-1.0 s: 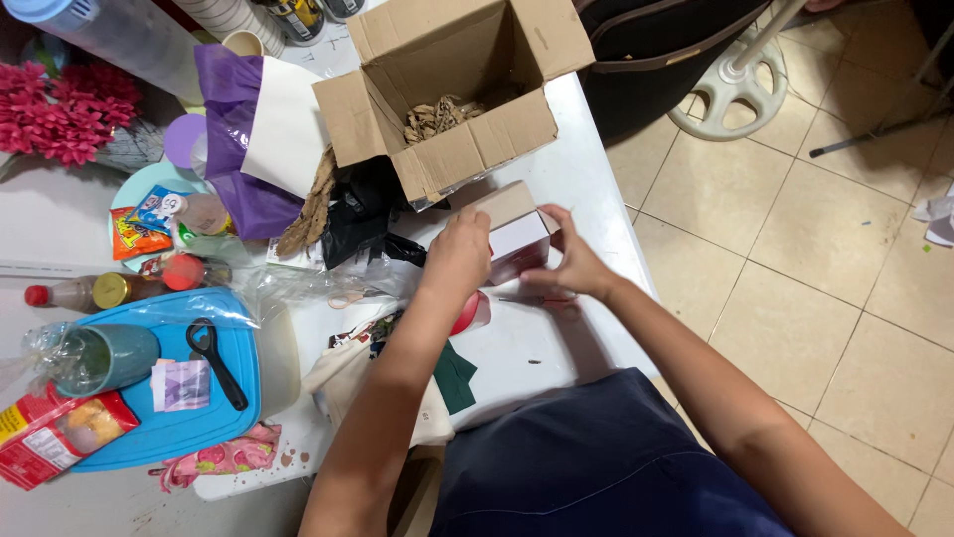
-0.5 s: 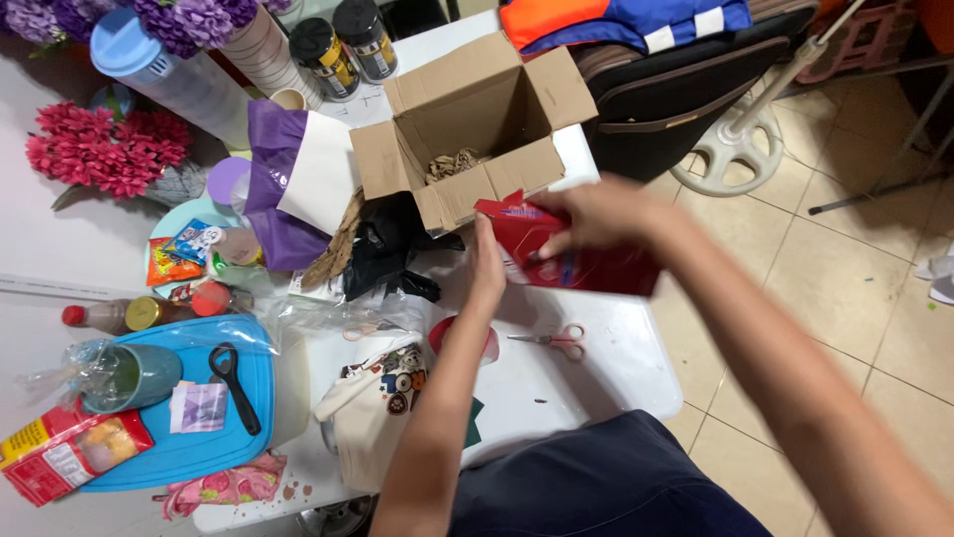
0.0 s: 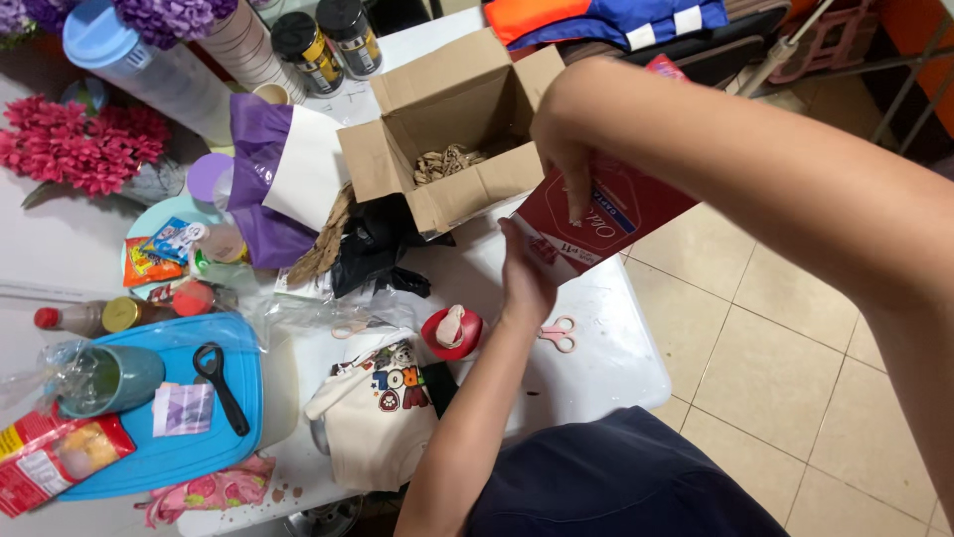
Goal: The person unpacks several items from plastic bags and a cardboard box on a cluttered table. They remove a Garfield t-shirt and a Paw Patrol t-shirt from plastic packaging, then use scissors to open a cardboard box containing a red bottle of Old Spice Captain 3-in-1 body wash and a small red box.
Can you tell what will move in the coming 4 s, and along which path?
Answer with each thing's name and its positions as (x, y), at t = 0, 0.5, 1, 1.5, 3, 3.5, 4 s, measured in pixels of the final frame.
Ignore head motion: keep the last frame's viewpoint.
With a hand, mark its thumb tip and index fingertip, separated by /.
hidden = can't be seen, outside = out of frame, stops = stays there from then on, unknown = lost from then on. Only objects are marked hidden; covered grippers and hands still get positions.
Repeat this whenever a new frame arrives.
red Old Spice box: (604, 206) (550, 246) (508, 273) (497, 268) (497, 268) (497, 268) (505, 284)
white box with red ship logo: (480, 239) (450, 222) (455, 232) (476, 245) (627, 450) (610, 318) (517, 229)
left hand: (505, 220)/(547, 199) (429, 195)/(454, 184) (416, 221)/(425, 190) (495, 266)/(449, 235) (474, 432)/(425, 349) (436, 276)/(438, 256) (491, 265)/(463, 247)
right hand: (586, 220)/(565, 179) (563, 243)/(542, 207) (519, 289)/(520, 251) (572, 263)/(564, 226) (656, 411)/(570, 363) (579, 299)/(560, 232) (512, 238)/(512, 198)

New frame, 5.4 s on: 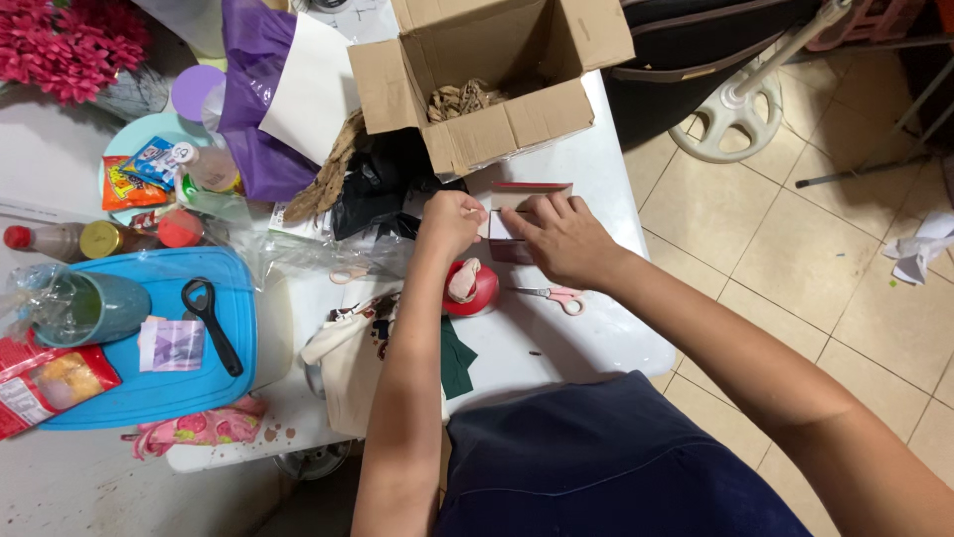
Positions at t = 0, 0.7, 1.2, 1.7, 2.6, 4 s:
red Old Spice box: (519, 242) (528, 233) (526, 233) (527, 234) (531, 237) (515, 219)
red pump bottle of body wash: (470, 288) (470, 288) (470, 288) (470, 288) (473, 290) (471, 225)
left hand: (485, 213)/(483, 214) (500, 233)/(489, 185) (504, 240)/(504, 223) (497, 253)/(495, 230) (490, 320)/(465, 261) (466, 267)/(402, 223)
right hand: (526, 251)/(504, 210) (552, 233)/(562, 195) (553, 244)/(545, 223) (550, 252)/(541, 232) (539, 259)/(547, 210) (566, 266)/(597, 186)

